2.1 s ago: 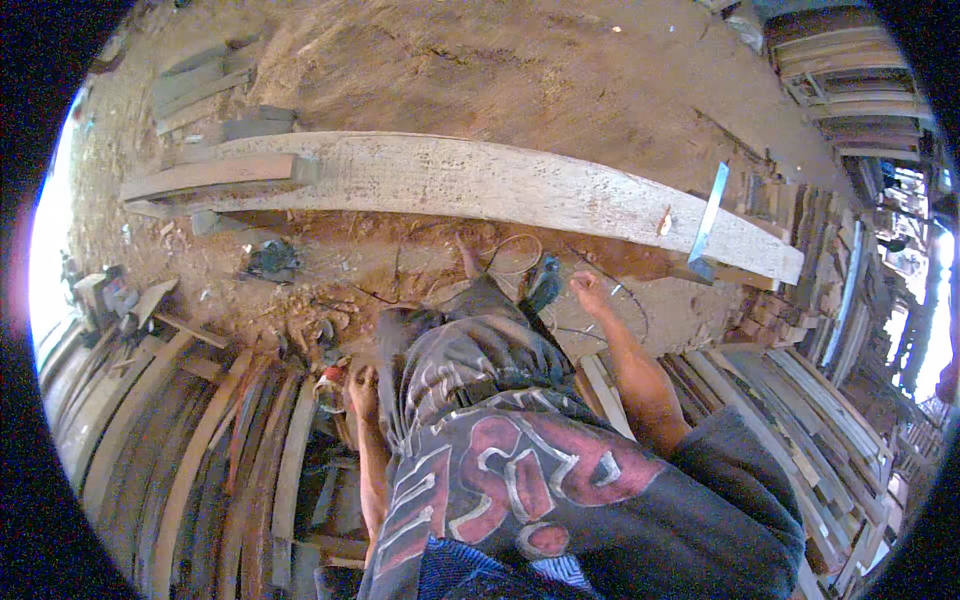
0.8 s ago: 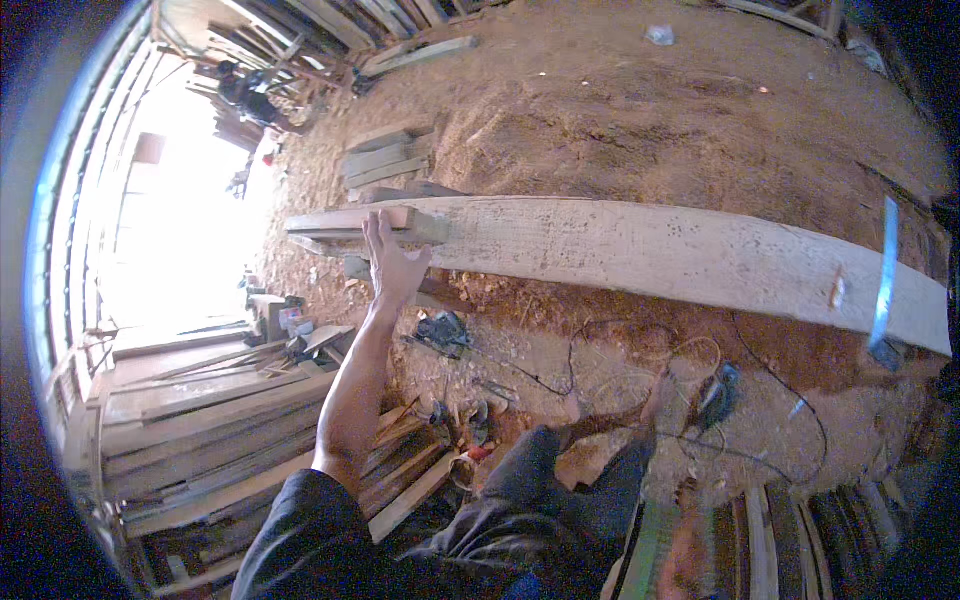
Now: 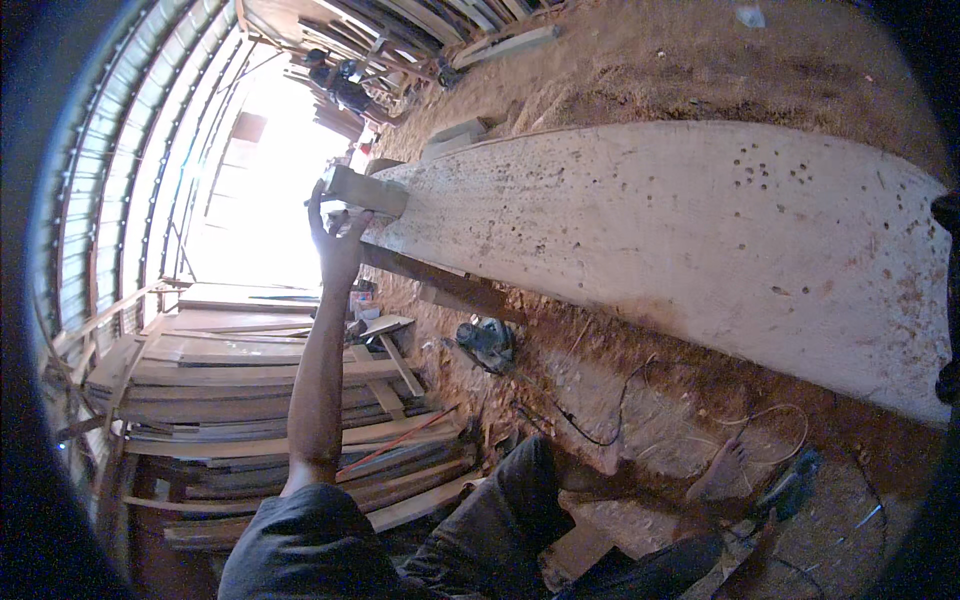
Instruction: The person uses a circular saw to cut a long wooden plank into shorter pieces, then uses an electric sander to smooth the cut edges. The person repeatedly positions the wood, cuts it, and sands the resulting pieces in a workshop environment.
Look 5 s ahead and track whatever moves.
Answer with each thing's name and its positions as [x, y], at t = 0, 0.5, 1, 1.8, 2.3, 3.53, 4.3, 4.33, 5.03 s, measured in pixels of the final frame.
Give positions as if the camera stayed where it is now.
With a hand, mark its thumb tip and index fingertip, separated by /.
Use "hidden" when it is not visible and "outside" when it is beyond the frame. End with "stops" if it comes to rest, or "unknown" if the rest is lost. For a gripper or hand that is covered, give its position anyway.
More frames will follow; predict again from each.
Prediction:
teal electric hand planer: [789, 486] hidden hidden [310, 155] [297, 158] [299, 174] [284, 197] [282, 198] [344, 158]
left hand: [368, 216]/[324, 181] [346, 211]/[337, 186] [346, 214]/[346, 184] [357, 307]/[362, 288] [298, 186]/[304, 192] [296, 190]/[301, 187] [452, 441]/[463, 449] [449, 433]/[460, 441] [550, 502]/[555, 509]

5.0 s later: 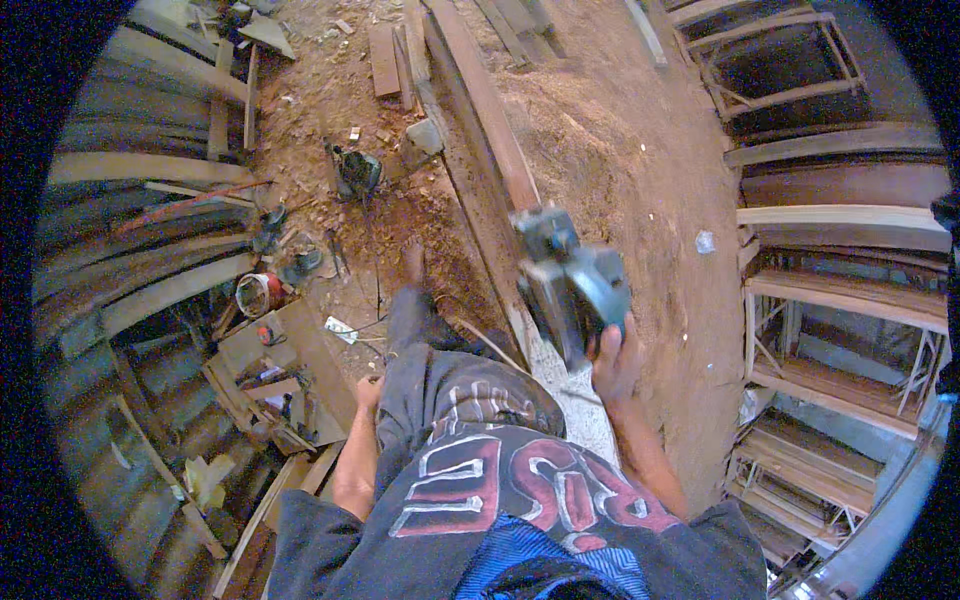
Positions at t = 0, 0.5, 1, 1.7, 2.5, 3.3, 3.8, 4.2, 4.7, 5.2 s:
teal electric hand planer: [570, 285] [557, 257] [459, 33] [548, 265] [437, 0] [578, 318] [573, 285] [537, 186] [460, 21] [525, 65]
left hand: [384, 373]/[376, 373] [377, 335]/[374, 334] [369, 350]/[368, 351] [384, 352]/[383, 352] [374, 356]/[374, 356] [374, 345]/[372, 345] [367, 352]/[365, 352] [373, 348]/[371, 348] [365, 347]/[363, 348] [354, 331]/[353, 332]
right hand: [603, 318]/[604, 308] [584, 286]/[593, 275] [484, 5]/[505, 21] [586, 294]/[583, 288] outside [606, 362]/[616, 345] [598, 313]/[604, 303] [568, 191]/[578, 191] outside/[504, 14] [556, 78]/[569, 74]

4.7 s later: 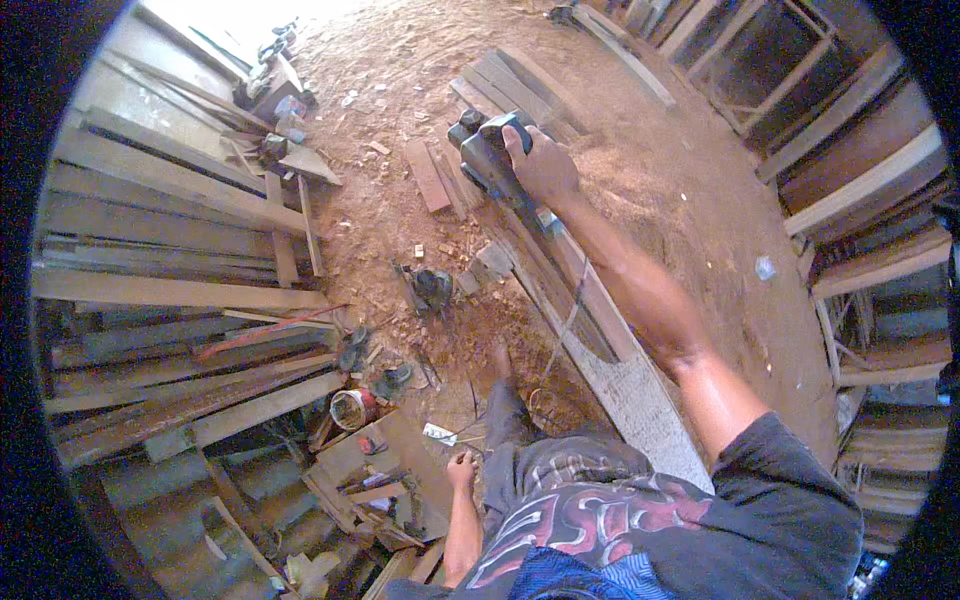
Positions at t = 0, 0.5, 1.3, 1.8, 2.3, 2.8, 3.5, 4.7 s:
short reddish-brown wooden board: [567, 262] [567, 262] [608, 306] [620, 276] [580, 253] [576, 250] [623, 315] [552, 329]
teal electric hand planer: [495, 153] [564, 185] [694, 439] [667, 425] [669, 427] [668, 429] stops
left hand: [470, 450]/[468, 450] [457, 437]/[457, 437] [622, 358]/[598, 306] [576, 295]/[531, 252] [545, 223]/[503, 203] [541, 216]/[503, 197] [619, 360]/[596, 309] [525, 298]/[515, 298]
right hand: [507, 130]/[529, 134] [594, 192]/[602, 181] [703, 442]/[700, 447] [684, 439]/[678, 439] [684, 439]/[675, 447] [684, 441]/[674, 446] [689, 443]/[681, 449] [705, 444]/[688, 459]

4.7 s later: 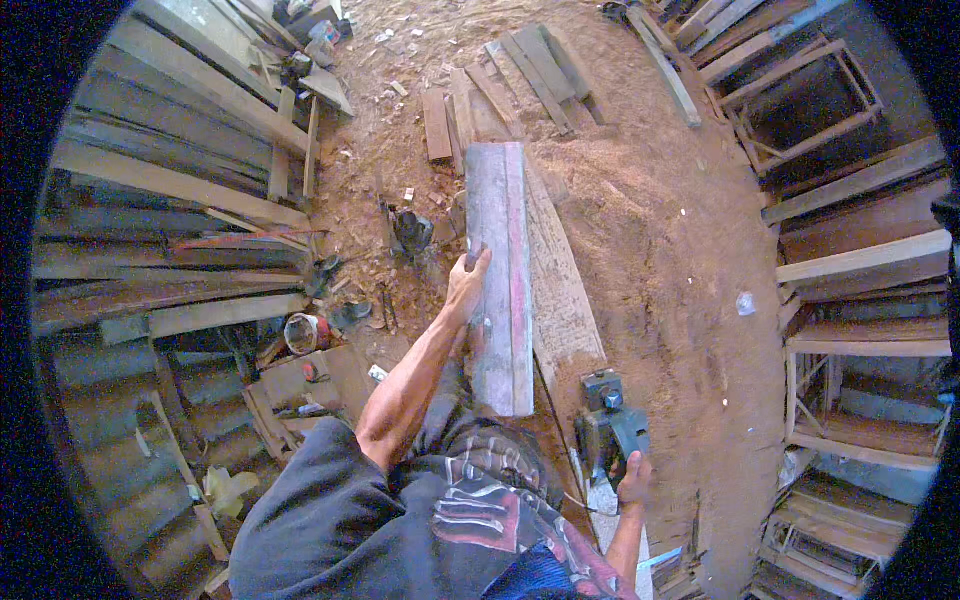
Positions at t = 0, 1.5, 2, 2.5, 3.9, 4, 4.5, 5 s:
short reddish-brown wooden board: [499, 274] [571, 275] [535, 238] [519, 202] [509, 208] [511, 208] [521, 240] [521, 240]
teal electric hand planer: [610, 429] [608, 425] [608, 423] [607, 413] [561, 347] stops
left hand: [489, 252]/[482, 251] [555, 300]/[593, 263] [524, 252]/[554, 247] [510, 195]/[533, 189] [525, 293]/[502, 240] [525, 292]/[499, 240] [498, 272]/[466, 237] [426, 392]/[411, 385]
right hand: [638, 450]/[617, 462] [631, 452]/[615, 453] [628, 453]/[613, 455] [631, 449]/[612, 453] [587, 374]/[568, 382] [587, 372]/[568, 381] [586, 367]/[570, 376] [587, 354]/[571, 358]

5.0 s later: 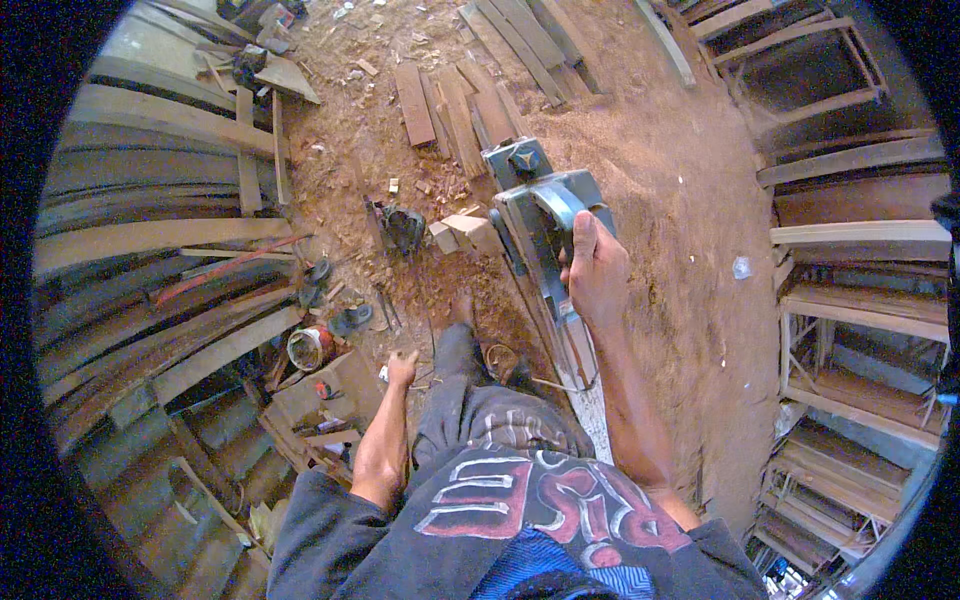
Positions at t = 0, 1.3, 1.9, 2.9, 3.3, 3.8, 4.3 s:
short reddish-brown wooden board: [499, 132] [499, 132] [575, 342] [570, 379] [550, 353] [560, 317] [562, 319]
teal electric hand planer: [546, 217] [702, 437] [661, 478] [650, 463] [648, 462] [649, 458] [648, 454]
left hand: [418, 350]/[402, 347] [514, 341]/[489, 323] [584, 432]/[580, 395] [560, 433]/[581, 424] [540, 412]/[537, 401] [582, 385]/[545, 367] [578, 298]/[509, 288]
right hand: [581, 214]/[565, 236] [735, 450]/[713, 454] [682, 486]/[671, 489] [673, 472]/[657, 484] stops

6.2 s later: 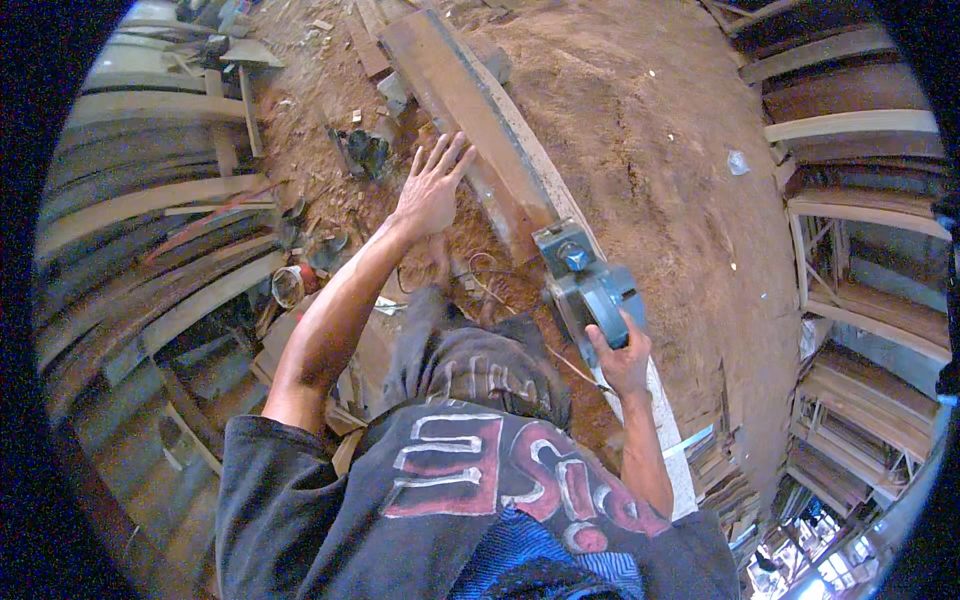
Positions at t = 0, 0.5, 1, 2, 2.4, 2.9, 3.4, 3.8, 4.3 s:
short reddish-brown wooden board: [473, 135] [473, 135] [473, 135] [473, 135] [473, 135] [473, 135] [475, 137] [459, 138] [488, 151]
teal electric hand planer: [588, 292] [564, 263] [559, 253] [441, 89] [379, 18] [524, 195] [624, 351] [621, 348] [618, 343]
left hand: [444, 191]/[473, 147] [440, 194]/[468, 152] [426, 321]/[418, 295] [525, 352]/[534, 319] [468, 321]/[470, 300] [428, 331]/[434, 328] [516, 241]/[503, 229] [506, 260]/[464, 249] [506, 274]/[483, 245]
right hand: [588, 332]/[610, 310] [592, 287]/[588, 259] [587, 261]/[579, 241] [465, 69]/[486, 81] outside [563, 211]/[563, 214] [644, 366]/[632, 380] [643, 362]/[632, 377] [641, 356]/[630, 375]

